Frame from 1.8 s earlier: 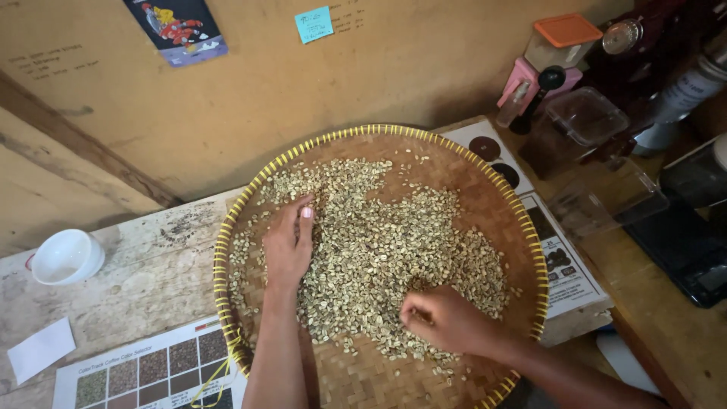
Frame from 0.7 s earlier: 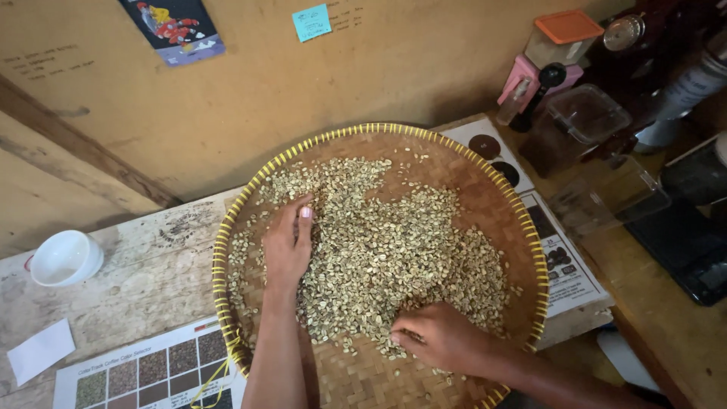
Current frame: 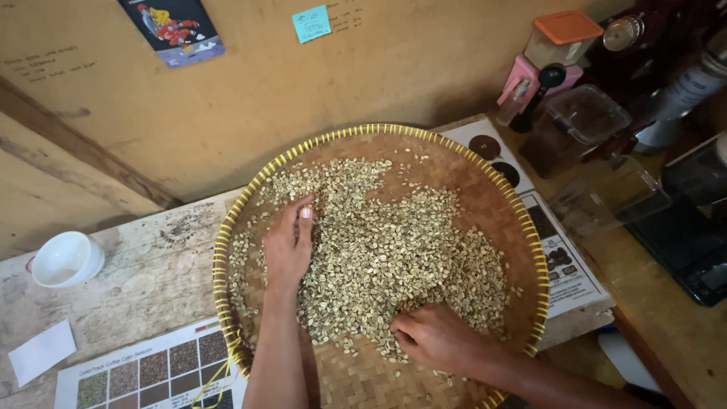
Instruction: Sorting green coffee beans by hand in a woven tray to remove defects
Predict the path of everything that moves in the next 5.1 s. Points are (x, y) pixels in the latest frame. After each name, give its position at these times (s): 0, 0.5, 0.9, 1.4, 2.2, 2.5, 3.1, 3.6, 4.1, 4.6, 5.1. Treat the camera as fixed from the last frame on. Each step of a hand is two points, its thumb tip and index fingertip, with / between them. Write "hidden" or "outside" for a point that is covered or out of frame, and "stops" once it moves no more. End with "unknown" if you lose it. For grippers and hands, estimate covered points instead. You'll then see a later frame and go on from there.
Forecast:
left hand: (307, 212)/(311, 197) (309, 211)/(313, 197) (310, 210)/(313, 196) (305, 215)/(309, 200) (307, 214)/(311, 202) (293, 213)/(297, 198) (230, 218)/(231, 200) (298, 214)/(282, 195) (373, 233)/(381, 225) (312, 216)/(318, 203) (307, 217)/(315, 200)
right hand: (400, 331)/(401, 340) (406, 306)/(416, 321) (418, 296)/(432, 322) (584, 199)/(581, 213) (421, 380)/(400, 355) (369, 332)/(344, 309) (288, 336)/(274, 303) (355, 298)/(345, 278) (418, 250)/(409, 215) (487, 351)/(490, 344) (394, 244)/(392, 219)

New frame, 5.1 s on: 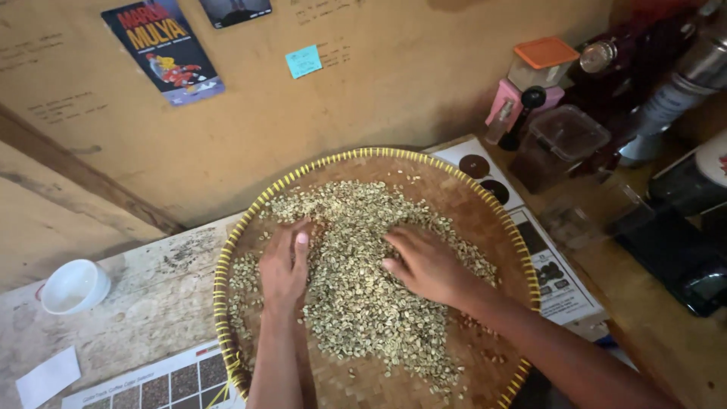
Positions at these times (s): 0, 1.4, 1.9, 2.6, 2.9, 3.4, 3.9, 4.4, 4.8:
right hand: (384, 261)/(382, 237) (405, 321)/(402, 322) (439, 305)/(438, 303) (414, 328)/(403, 316) (416, 326)/(407, 321) (410, 333)/(399, 328) (400, 358)/(348, 362) (395, 355)/(373, 344) (394, 321)/(391, 338)

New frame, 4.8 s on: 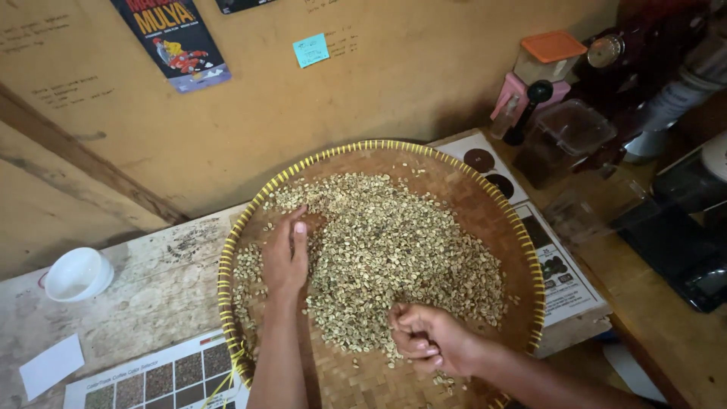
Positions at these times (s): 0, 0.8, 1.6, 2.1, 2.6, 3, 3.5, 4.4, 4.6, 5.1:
right hand: (399, 316)/(397, 332) (367, 329)/(365, 343) (419, 260)/(410, 253) (416, 255)/(410, 250) (439, 241)/(430, 248) (400, 272)/(393, 267) (395, 268)/(389, 260) (422, 265)/(415, 275) (444, 272)/(446, 291) (605, 180)/(592, 199)

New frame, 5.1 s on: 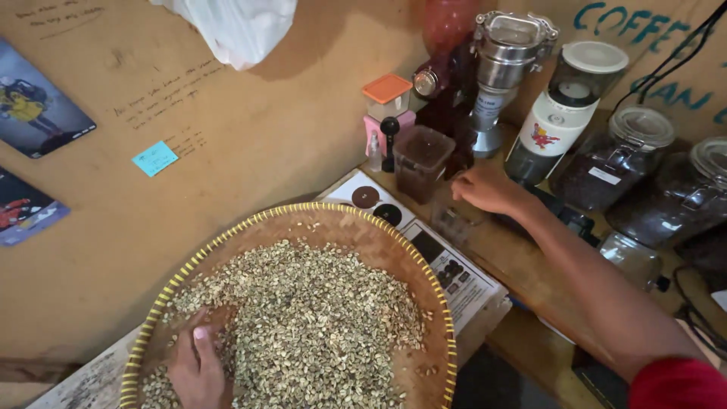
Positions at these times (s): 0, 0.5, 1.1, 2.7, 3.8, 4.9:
pile of green coffee beans: (309, 327) (302, 333) (313, 341) (300, 352) (309, 323) (303, 333)
left hand: (197, 330)/(201, 311) (198, 326)/(204, 308) (197, 327)/(204, 314) (198, 331)/(209, 311) (151, 349)/(157, 327) (137, 358)/(141, 334)
right hand: (458, 183)/(457, 200) (349, 336)/(335, 300) (276, 285)/(265, 271) (312, 316)/(296, 299) outside (231, 354)/(228, 323)

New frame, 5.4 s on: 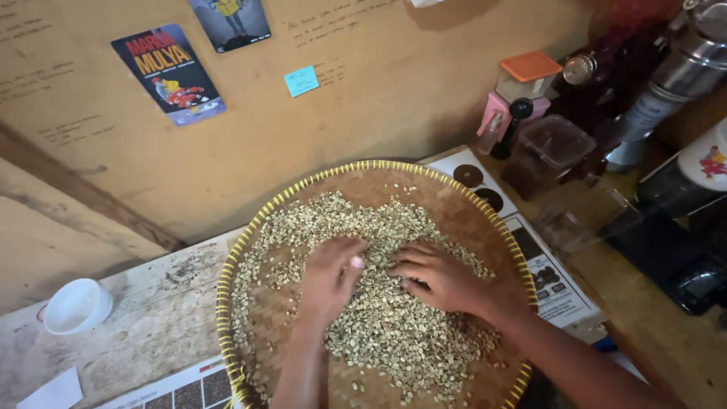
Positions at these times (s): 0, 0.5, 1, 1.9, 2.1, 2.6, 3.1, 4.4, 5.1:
left hand: (361, 260)/(365, 244) (353, 261)/(360, 246) (346, 250)/(342, 233) (344, 248)/(340, 231) (343, 247)/(339, 231) (338, 247)/(334, 232) (336, 246)/(333, 231) (347, 260)/(349, 243) (345, 254)/(341, 237)
right hand: (401, 280)/(393, 272) (394, 305)/(386, 304) (381, 336)/(382, 334) (376, 336)/(379, 333) (403, 312)/(403, 319) (377, 340)/(382, 354) (394, 346)/(397, 358) (415, 300)/(403, 289) (393, 320)/(388, 330)

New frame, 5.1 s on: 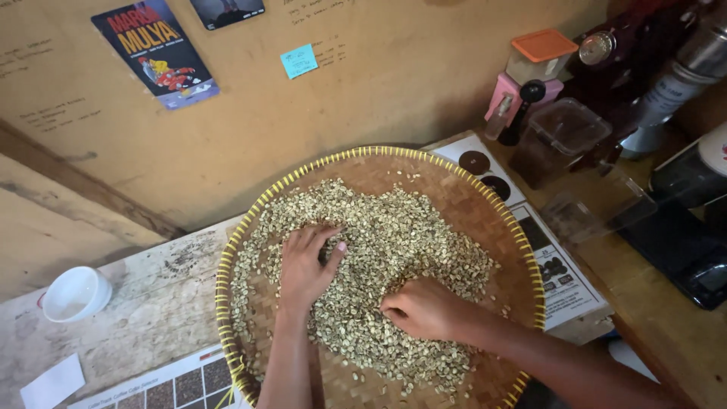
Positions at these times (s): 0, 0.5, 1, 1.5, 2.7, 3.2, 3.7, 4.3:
left hand: (344, 245)/(341, 228) (344, 244)/(340, 226) (343, 244)/(337, 223) (343, 244)/(336, 224) (340, 244)/(336, 228) (340, 244)/(336, 228) (340, 244)/(336, 228) (323, 234)/(315, 217)
right hand: (393, 312)/(388, 322) (384, 316)/(381, 322) (393, 299)/(399, 307) (397, 311)/(407, 322) (364, 315)/(359, 315) (365, 311)/(357, 314) (369, 299)/(364, 299) (370, 304)/(365, 305)

